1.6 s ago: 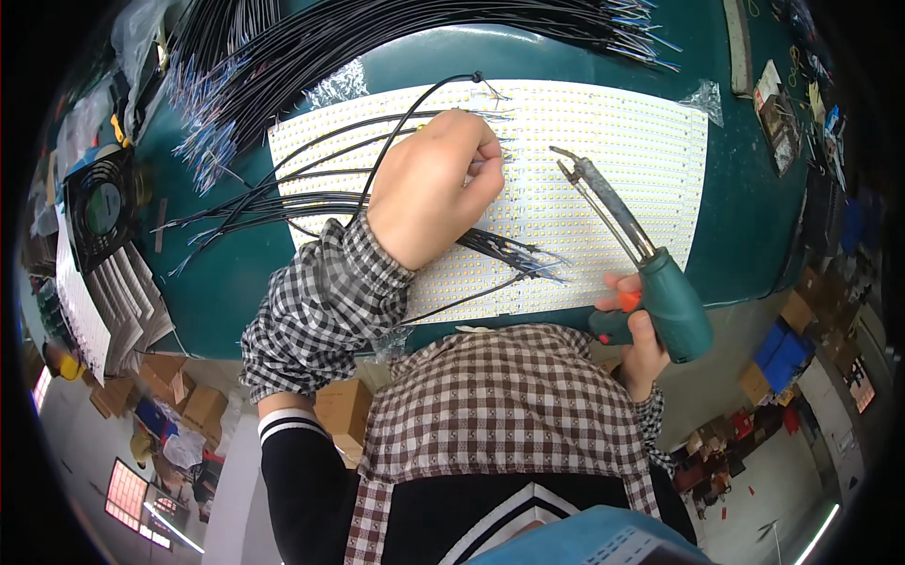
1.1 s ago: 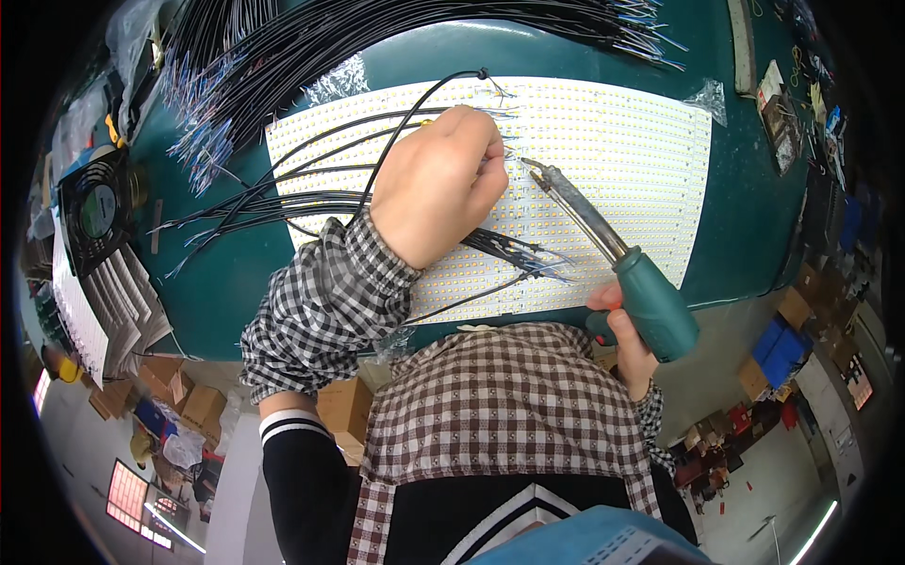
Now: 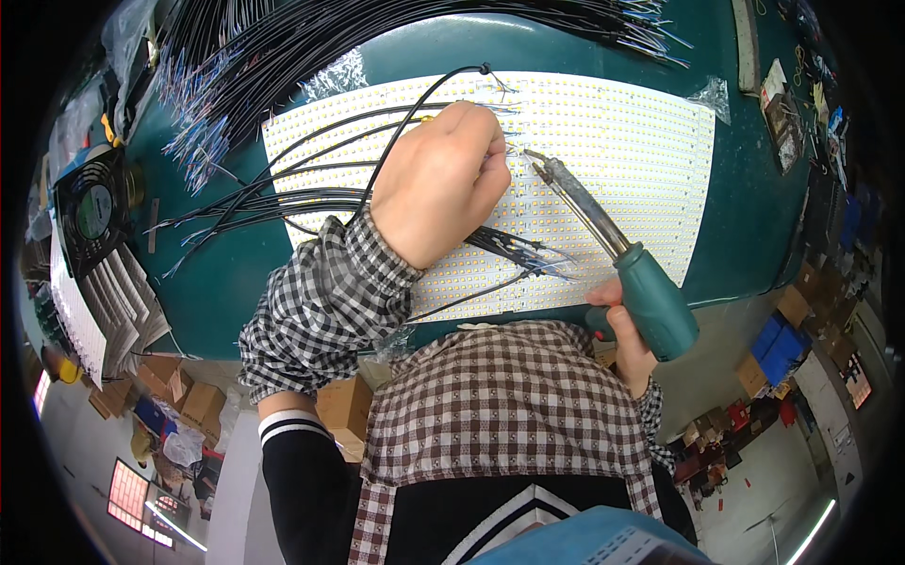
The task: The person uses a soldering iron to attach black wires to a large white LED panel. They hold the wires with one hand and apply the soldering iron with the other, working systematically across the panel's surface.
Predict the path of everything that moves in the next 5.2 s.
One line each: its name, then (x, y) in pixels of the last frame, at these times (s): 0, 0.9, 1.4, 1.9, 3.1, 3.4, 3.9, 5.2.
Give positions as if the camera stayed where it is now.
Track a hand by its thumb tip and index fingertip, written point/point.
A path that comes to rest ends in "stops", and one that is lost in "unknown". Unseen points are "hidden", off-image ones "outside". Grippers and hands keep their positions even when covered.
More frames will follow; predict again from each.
green soldering gun: (629, 264) (631, 266) (624, 262) (625, 265) (673, 264) (679, 267) (683, 265) (657, 273)
left hand: (488, 153)/(487, 150) (494, 154)/(493, 148) (493, 152)/(492, 149) (493, 155)/(492, 149) (495, 232)/(497, 224) (527, 229)/(530, 221) (478, 194)/(476, 180) (494, 177)/(491, 169)
right hand: (609, 305)/(605, 287) (613, 310)/(610, 284) (604, 304)/(604, 284) (593, 309)/(614, 270) (652, 307)/(642, 280) (660, 309)/(651, 279) (668, 308)/(660, 275) (642, 321)/(642, 269)

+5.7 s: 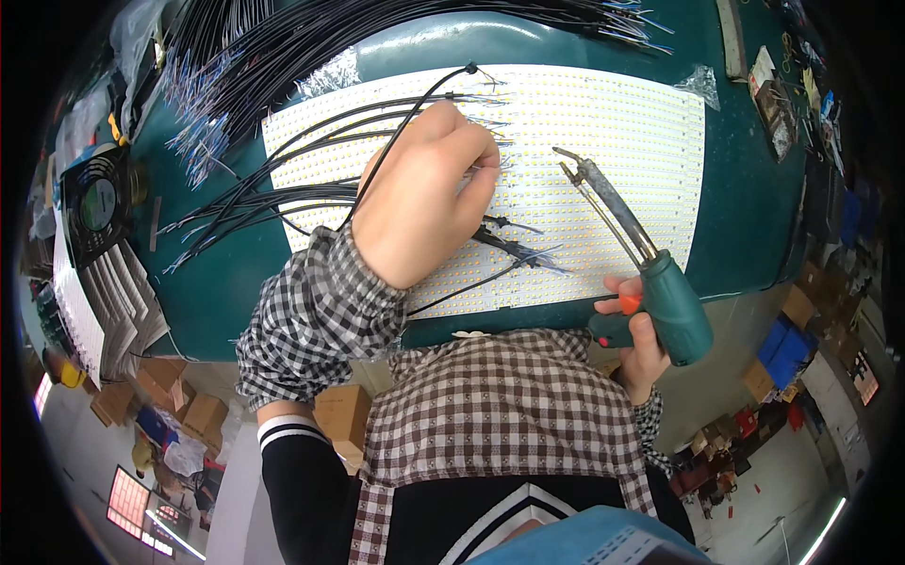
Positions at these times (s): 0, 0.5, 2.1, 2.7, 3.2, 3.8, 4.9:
green soldering gun: (652, 268) (645, 270) (622, 269) (641, 266) (642, 266) (630, 270) (620, 266)
right hand: (634, 318)/(632, 272) (628, 318)/(624, 272) (605, 313)/(601, 290) (623, 313)/(620, 274) (623, 313)/(622, 271) (617, 312)/(609, 283) (603, 308)/(602, 286)

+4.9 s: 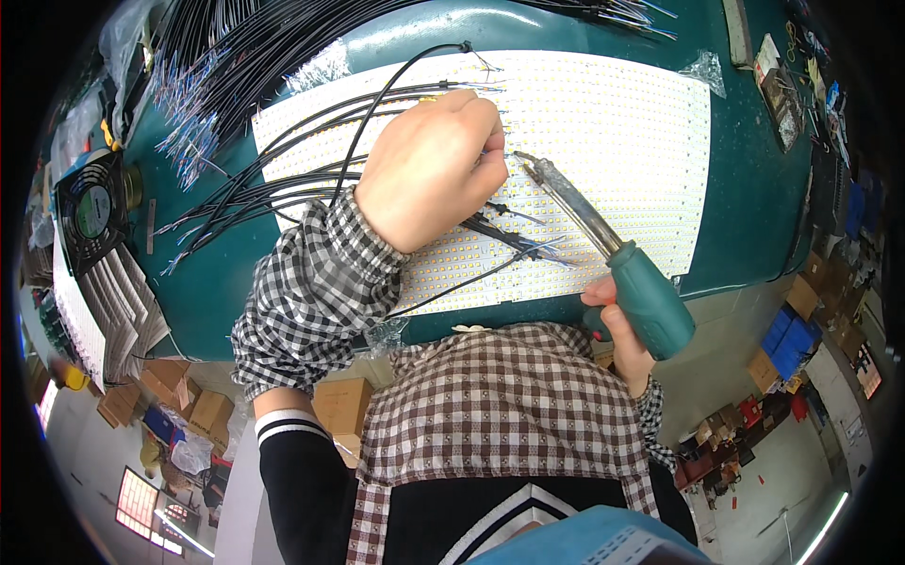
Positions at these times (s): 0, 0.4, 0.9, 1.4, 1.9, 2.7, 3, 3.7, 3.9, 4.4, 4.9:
green soldering gun: (622, 260) (634, 262) (663, 265) (657, 268) (641, 270) (623, 274) (621, 274) (630, 275) (640, 274) (638, 276) (628, 276)
left hand: (490, 151)/(484, 141) (491, 151)/(486, 141) (484, 197)/(483, 188) (491, 184)/(488, 173) (480, 175)/(477, 169) (477, 177)/(473, 169) (478, 177)/(473, 169) (480, 180)/(478, 172) (483, 181)/(480, 170) (492, 173)/(487, 168) (490, 175)/(486, 170)
right hand: (604, 304)/(603, 280) (615, 306)/(610, 282) (643, 311)/(635, 279) (639, 314)/(631, 281) (623, 317)/(618, 276) (599, 320)/(608, 281) (587, 322)/(615, 268) (615, 318)/(611, 281) (622, 318)/(618, 277) (622, 320)/(616, 282) (612, 321)/(606, 287)

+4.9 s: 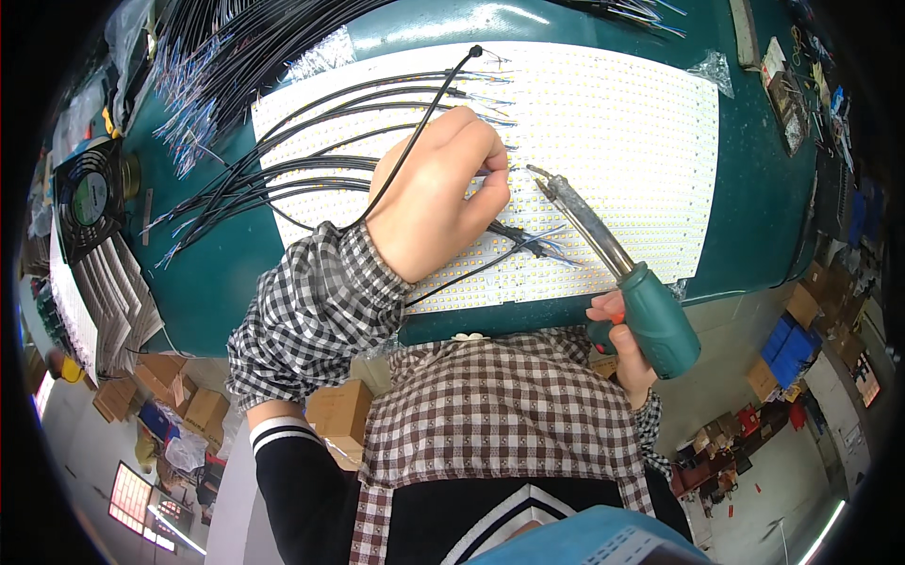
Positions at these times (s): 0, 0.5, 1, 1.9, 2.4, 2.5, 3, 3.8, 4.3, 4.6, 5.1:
green soldering gun: (632, 280) (626, 278) (629, 280) (663, 290) (666, 291) (666, 289) (665, 283) (646, 290) (624, 288) stops
left hand: (493, 172)/(488, 166) (491, 172)/(487, 166) (491, 171)/(487, 166) (489, 249)/(493, 232) (470, 215)/(462, 206) (469, 204)/(465, 191) (489, 193)/(487, 184) stops
right hand: (615, 325)/(609, 291) (589, 327)/(621, 271) (597, 329)/(617, 280) (643, 337)/(634, 297) (646, 338)/(638, 296) (646, 337)/(638, 295) (645, 331)/(637, 292) (627, 336)/(622, 293) (590, 335)/(622, 279) stops

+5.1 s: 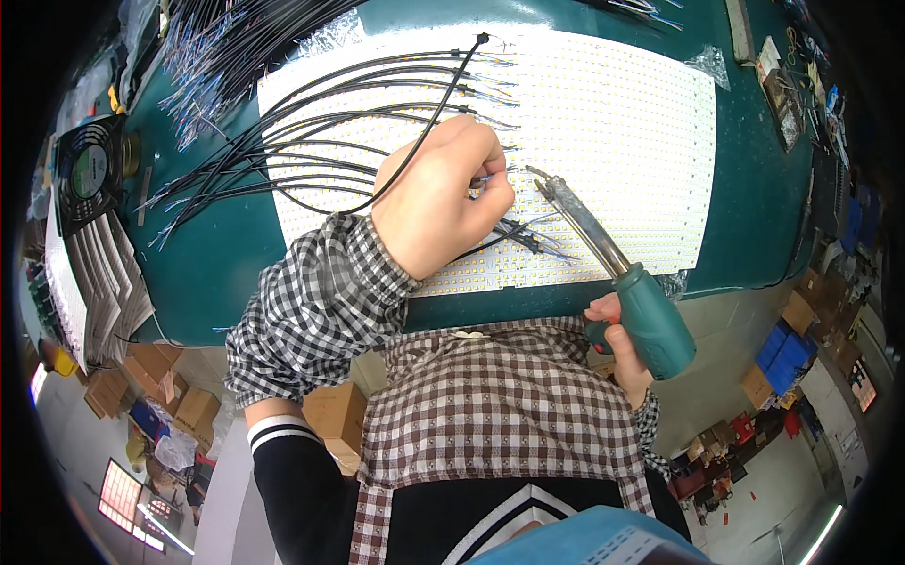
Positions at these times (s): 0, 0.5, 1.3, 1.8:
right hand: (591, 327)/(623, 274) (626, 321)/(623, 283) (612, 323)/(610, 292) (592, 325)/(625, 272)

